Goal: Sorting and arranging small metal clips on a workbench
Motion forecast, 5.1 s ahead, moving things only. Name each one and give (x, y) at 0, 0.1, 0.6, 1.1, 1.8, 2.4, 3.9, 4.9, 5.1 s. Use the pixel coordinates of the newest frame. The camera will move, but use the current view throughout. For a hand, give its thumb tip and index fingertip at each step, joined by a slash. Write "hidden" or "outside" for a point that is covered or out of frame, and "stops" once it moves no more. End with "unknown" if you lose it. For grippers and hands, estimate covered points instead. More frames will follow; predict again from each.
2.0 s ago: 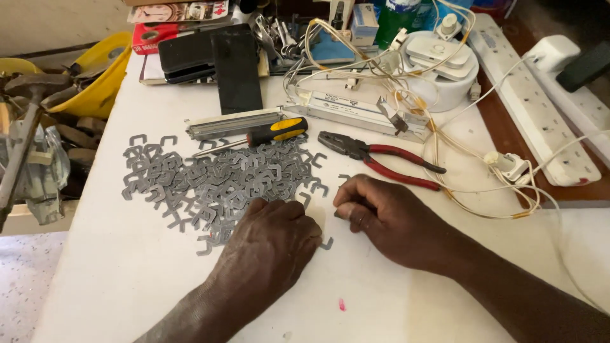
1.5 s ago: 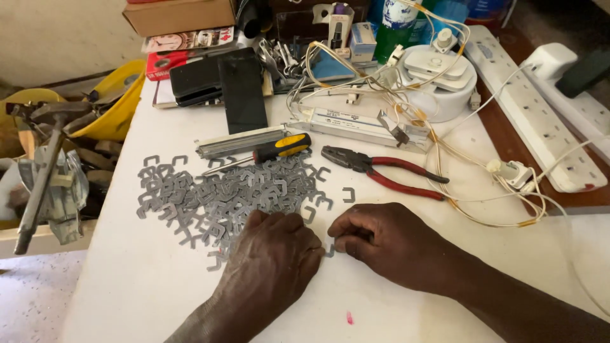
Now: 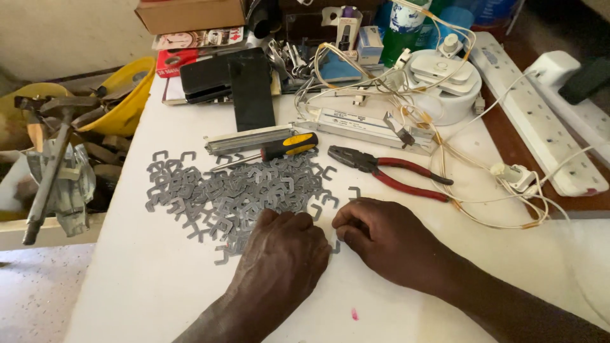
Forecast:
right hand: (341, 232)/(338, 234) (340, 233)/(339, 237) (341, 230)/(337, 231) (339, 232)/(337, 237) (340, 229)/(340, 234) (340, 229)/(338, 231) (345, 237)/(347, 238) (358, 236)/(359, 238) (356, 232)/(358, 235)

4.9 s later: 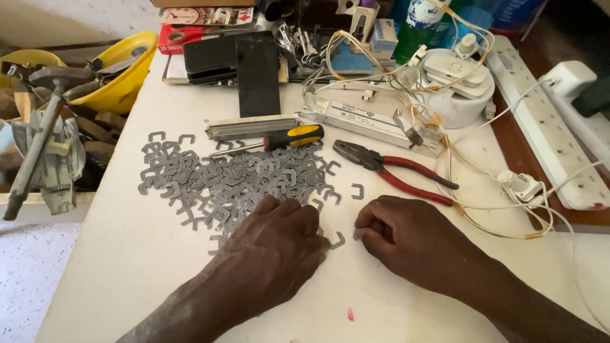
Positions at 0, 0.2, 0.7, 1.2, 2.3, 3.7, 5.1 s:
left hand: (322, 249)/(312, 257) (324, 238)/(312, 248) (319, 269)/(332, 259) (310, 267)/(330, 259) (303, 222)/(316, 214) (335, 280)/(337, 244) (335, 274)/(336, 248)
right hand: (361, 235)/(361, 237) (359, 230)/(360, 233) (351, 239)/(350, 242) (361, 242)/(354, 238) (364, 228)/(365, 234) (356, 239)/(359, 242) (358, 227)/(347, 213)

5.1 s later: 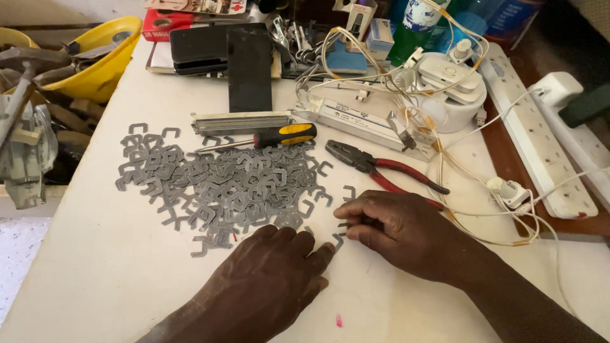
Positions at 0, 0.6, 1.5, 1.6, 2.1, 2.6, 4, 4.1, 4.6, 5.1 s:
left hand: (325, 280)/(327, 253) (331, 245)/(313, 249) (318, 237)/(307, 261) (320, 238)/(307, 260) (321, 241)/(308, 261) (322, 239)/(313, 257) (323, 243)/(309, 260) (321, 240)/(314, 255) (320, 242)/(306, 264) (322, 240)/(307, 261)
right hand: (350, 232)/(338, 216) (345, 231)/(333, 228) (339, 234)/(328, 226) (339, 233)/(330, 224) (345, 236)/(337, 235) (344, 232)/(334, 227) (341, 234)/(333, 228) (341, 239)/(331, 232) (343, 237)/(334, 230) (340, 234)/(333, 225)

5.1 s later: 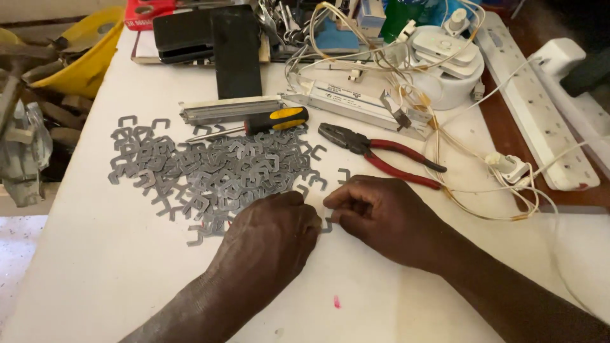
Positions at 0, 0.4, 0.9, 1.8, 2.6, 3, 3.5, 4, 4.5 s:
left hand: (316, 223)/(302, 245) (316, 221)/(306, 243) (311, 227)/(294, 246) (317, 222)/(304, 242) (316, 224)/(311, 236) (291, 187)/(295, 180) (271, 178)/(256, 110) (286, 202)/(234, 121) (247, 199)/(198, 146)
right hand: (334, 216)/(327, 208) (334, 217)/(325, 212) (331, 210)/(324, 202) (330, 213)/(325, 205) (336, 229)/(326, 230) (340, 214)/(332, 207) (337, 218)/(330, 211) (335, 216)/(326, 216) (338, 216)/(324, 201)

